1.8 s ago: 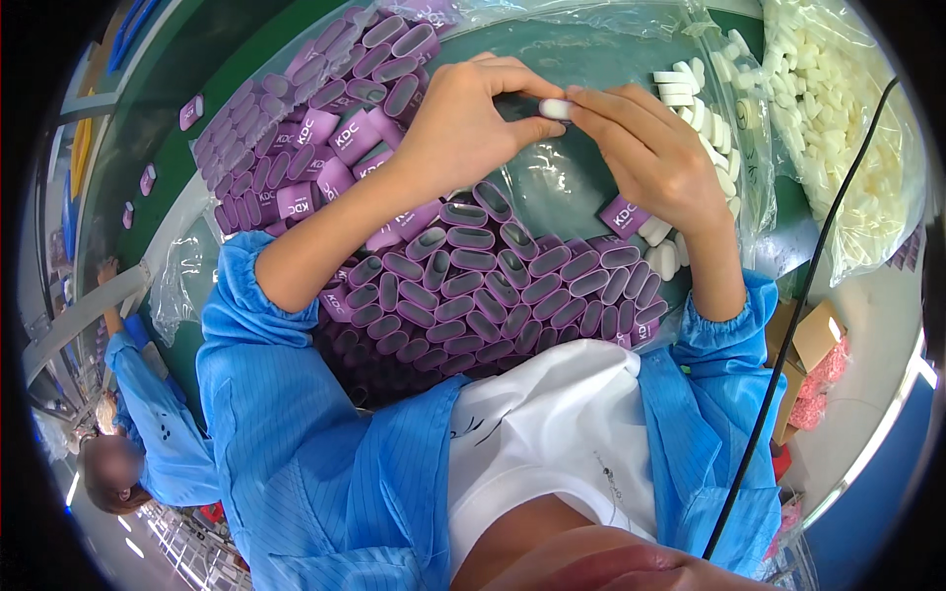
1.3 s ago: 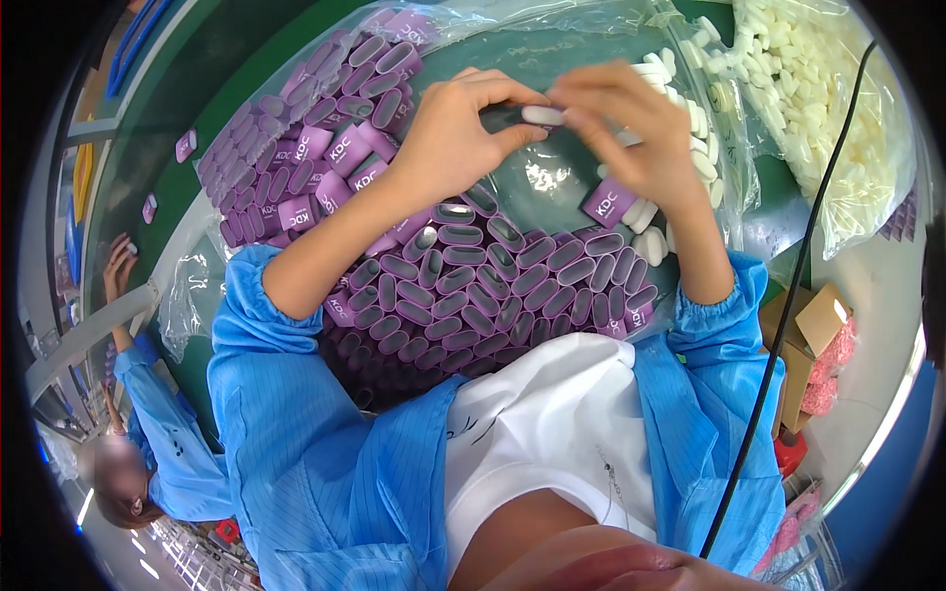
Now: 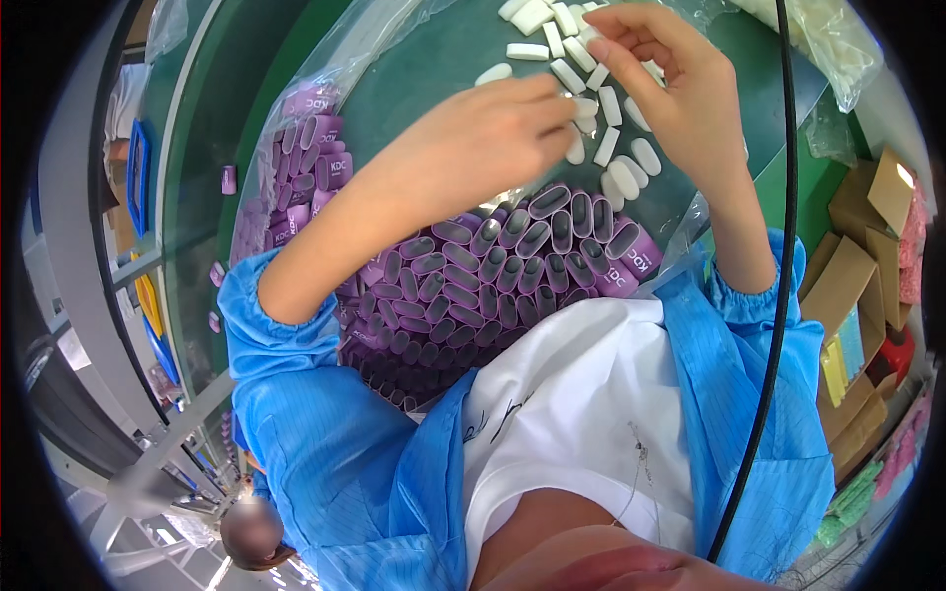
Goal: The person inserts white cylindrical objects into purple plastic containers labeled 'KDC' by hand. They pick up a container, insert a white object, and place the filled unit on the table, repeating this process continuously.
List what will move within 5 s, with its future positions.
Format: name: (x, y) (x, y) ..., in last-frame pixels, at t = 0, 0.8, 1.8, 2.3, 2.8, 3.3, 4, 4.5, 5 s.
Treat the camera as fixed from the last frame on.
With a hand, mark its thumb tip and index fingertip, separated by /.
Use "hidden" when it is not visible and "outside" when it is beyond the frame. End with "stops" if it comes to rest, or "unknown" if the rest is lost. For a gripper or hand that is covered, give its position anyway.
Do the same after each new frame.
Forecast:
purple KDC container: hidden (503, 113) (523, 128) (237, 144) (252, 154) stops
purple KDC container: hidden hidden hidden hidden hidden (523, 108) (508, 129) (513, 126) (519, 129)
white oval insert: (593, 38) (521, 111) (517, 107) hidden hidden hidden hidden hidden hidden
white oval insert: hidden hidden hidden hidden (555, 76) (554, 114) (547, 118) stops
left hand: (534, 167)/(561, 149) (512, 139)/(508, 101) (515, 132)/(519, 99) (226, 133)/(227, 127) (542, 221)/(563, 165) (487, 132)/(489, 89) (495, 156)/(505, 102) (500, 158)/(508, 101) (504, 159)/(511, 100)
right hand: (593, 55)/(588, 31) (544, 127)/(536, 111) (548, 140)/(531, 109) (564, 156)/(535, 150) (559, 94)/(547, 62) (561, 130)/(551, 96) (563, 131)/(541, 104) (559, 131)/(544, 104) (567, 146)/(559, 119)

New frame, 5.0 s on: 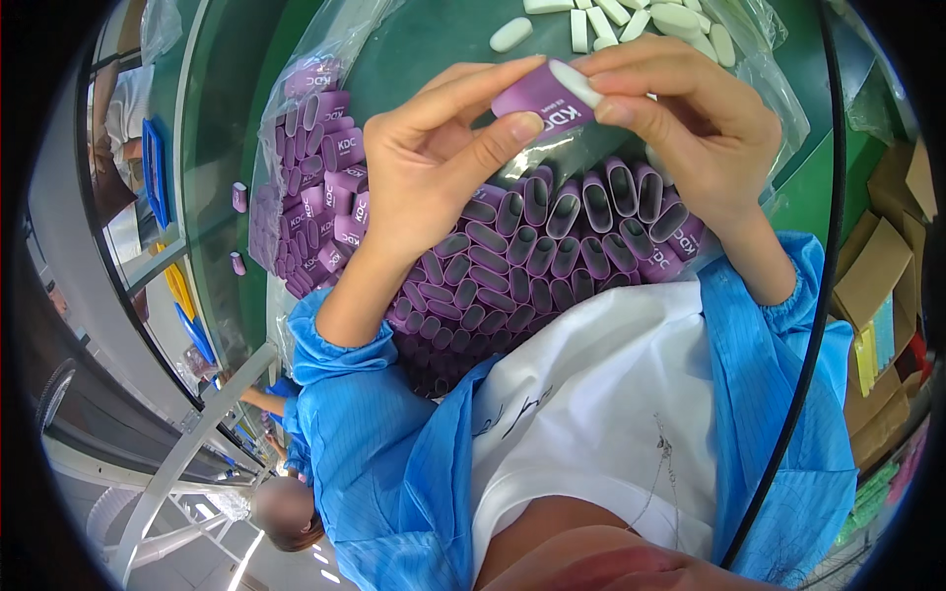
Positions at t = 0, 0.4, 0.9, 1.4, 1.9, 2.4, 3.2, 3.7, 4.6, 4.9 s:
purple KDC container: (542, 100) (303, 51) (251, 152) (220, 265) stops
purple KDC container: hidden hidden hidden (543, 142) (503, 93) (490, 102) (501, 105) (500, 110) (250, 114) (225, 142)
purple KDC container: (563, 210) (563, 210) (563, 210) (563, 210) (563, 210) (563, 210) (563, 210) (563, 210) (563, 210) (556, 143)
white oval insert: (575, 83) (308, 26) hidden hidden hidden hidden hidden hidden hidden hidden
white oval insert: (510, 34) (510, 34) (502, 40) (524, 36) (515, 87) (508, 94) (528, 90) (527, 96) hidden hidden
left hand: (530, 129)/(533, 61) (286, 74)/(279, 45) (257, 110)/(240, 92) (539, 152)/(516, 123) (532, 110)/(529, 78) (546, 110)/(532, 81) (552, 115)/(541, 77) (555, 119)/(541, 80) (242, 105)/(229, 97) (526, 160)/(572, 131)
right hand: (602, 113)/(592, 82) (601, 47)/(596, 20) (534, 59)/(526, 39) (547, 54)/(540, 35) (548, 100)/(531, 79) (549, 118)/(533, 93) (585, 110)/(557, 90) (569, 122)/(558, 98) (551, 12)/outside (538, 11)/outside

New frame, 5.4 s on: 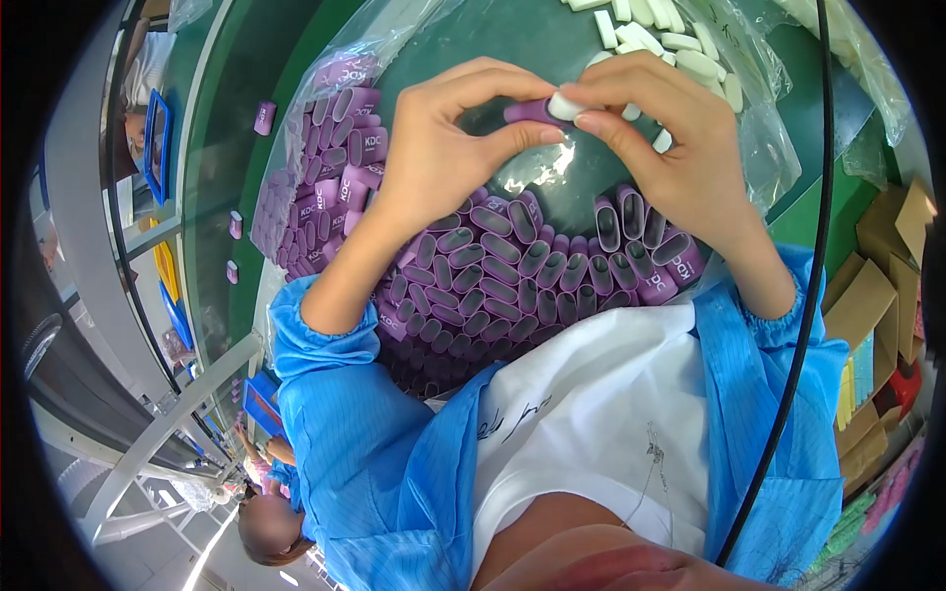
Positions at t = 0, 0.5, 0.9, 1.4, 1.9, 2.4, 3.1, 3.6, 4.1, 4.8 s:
purple KDC container: (532, 112) (530, 120) (551, 124) (374, 61) (227, 261) stops
purple KDC container: hidden hidden hidden hidden hidden (533, 138) (499, 97) (515, 102) (424, 79) (257, 119)
white oval insert: (565, 106) (554, 109) (563, 108) (383, 39) hidden hidden hidden hidden hidden hidden
white oval insert: (600, 61) (600, 61) (600, 61) (600, 61) (576, 72) (581, 75) (553, 88) (538, 96) (438, 61) hidden
left hand: (542, 138)/(547, 95) (551, 140)/(552, 99) (552, 141)/(556, 91) (373, 61)/(367, 29) (301, 87)/(295, 57) (535, 161)/(542, 127) (531, 117)/(538, 89) (548, 120)/(549, 91) (427, 79)/(428, 29) (505, 132)/(459, 105)
right hand: (583, 116)/(573, 94) (575, 118)/(568, 103) (598, 122)/(585, 103) (646, 71)/(640, 46) (583, 84)/(583, 69) (592, 96)/(574, 69) (546, 115)/(524, 95) (579, 111)/(554, 92) (632, 36)/(629, 14) (577, 55)/(577, 41)

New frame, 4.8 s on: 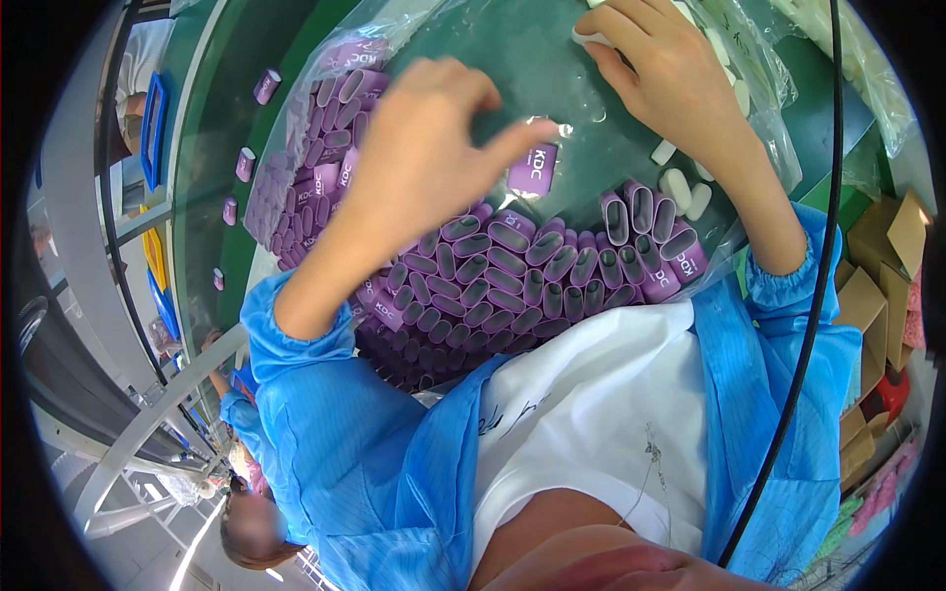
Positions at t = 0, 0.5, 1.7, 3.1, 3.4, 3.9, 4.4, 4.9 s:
purple KDC container: (532, 168) (537, 114) (442, 66) (243, 134) stops
purple KDC container: (468, 181) (468, 181) (468, 181) (515, 102) (509, 106) (503, 114) (513, 116) (393, 61)
white oval insert: (590, 35) (556, 103) (438, 45) hidden hidden hidden hidden hidden
white oval insert: hidden hidden hidden (567, 55) (516, 105) (516, 110) (532, 111) (400, 43)
left hand: (514, 123)/(469, 93) (559, 130)/(548, 96) (434, 63)/(427, 30) (520, 122)/(521, 86) (524, 124)/(525, 95) (526, 129)/(531, 100) (539, 131)/(541, 102) (387, 63)/(388, 17)
right hand: (591, 51)/(594, 37) (575, 113)/(573, 100) (639, 88)/(636, 64) (571, 78)/(564, 56) (550, 119)/(519, 99) (556, 135)/(535, 117) (570, 129)/(556, 109) (651, 35)/(655, 24)

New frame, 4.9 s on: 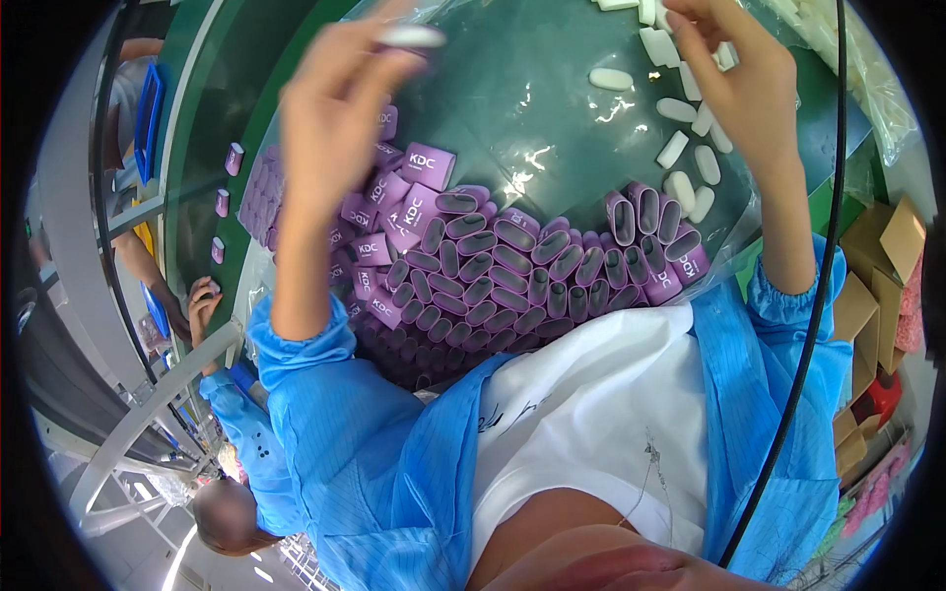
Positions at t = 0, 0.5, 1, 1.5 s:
purple KDC container: (406, 52) (264, 85) stops
purple KDC container: (427, 165) (427, 165) (431, 166) (539, 103)
white oval insert: (610, 78) (609, 77) (594, 85) (558, 92)
left hand: (397, 55)/(399, 9) (266, 55)/(260, 27) (445, 201)/(462, 176) (509, 106)/(517, 86)
right hand: (663, 40)/(668, 30) (614, 71)/(616, 56) (614, 95)/(588, 73) (565, 105)/(560, 87)

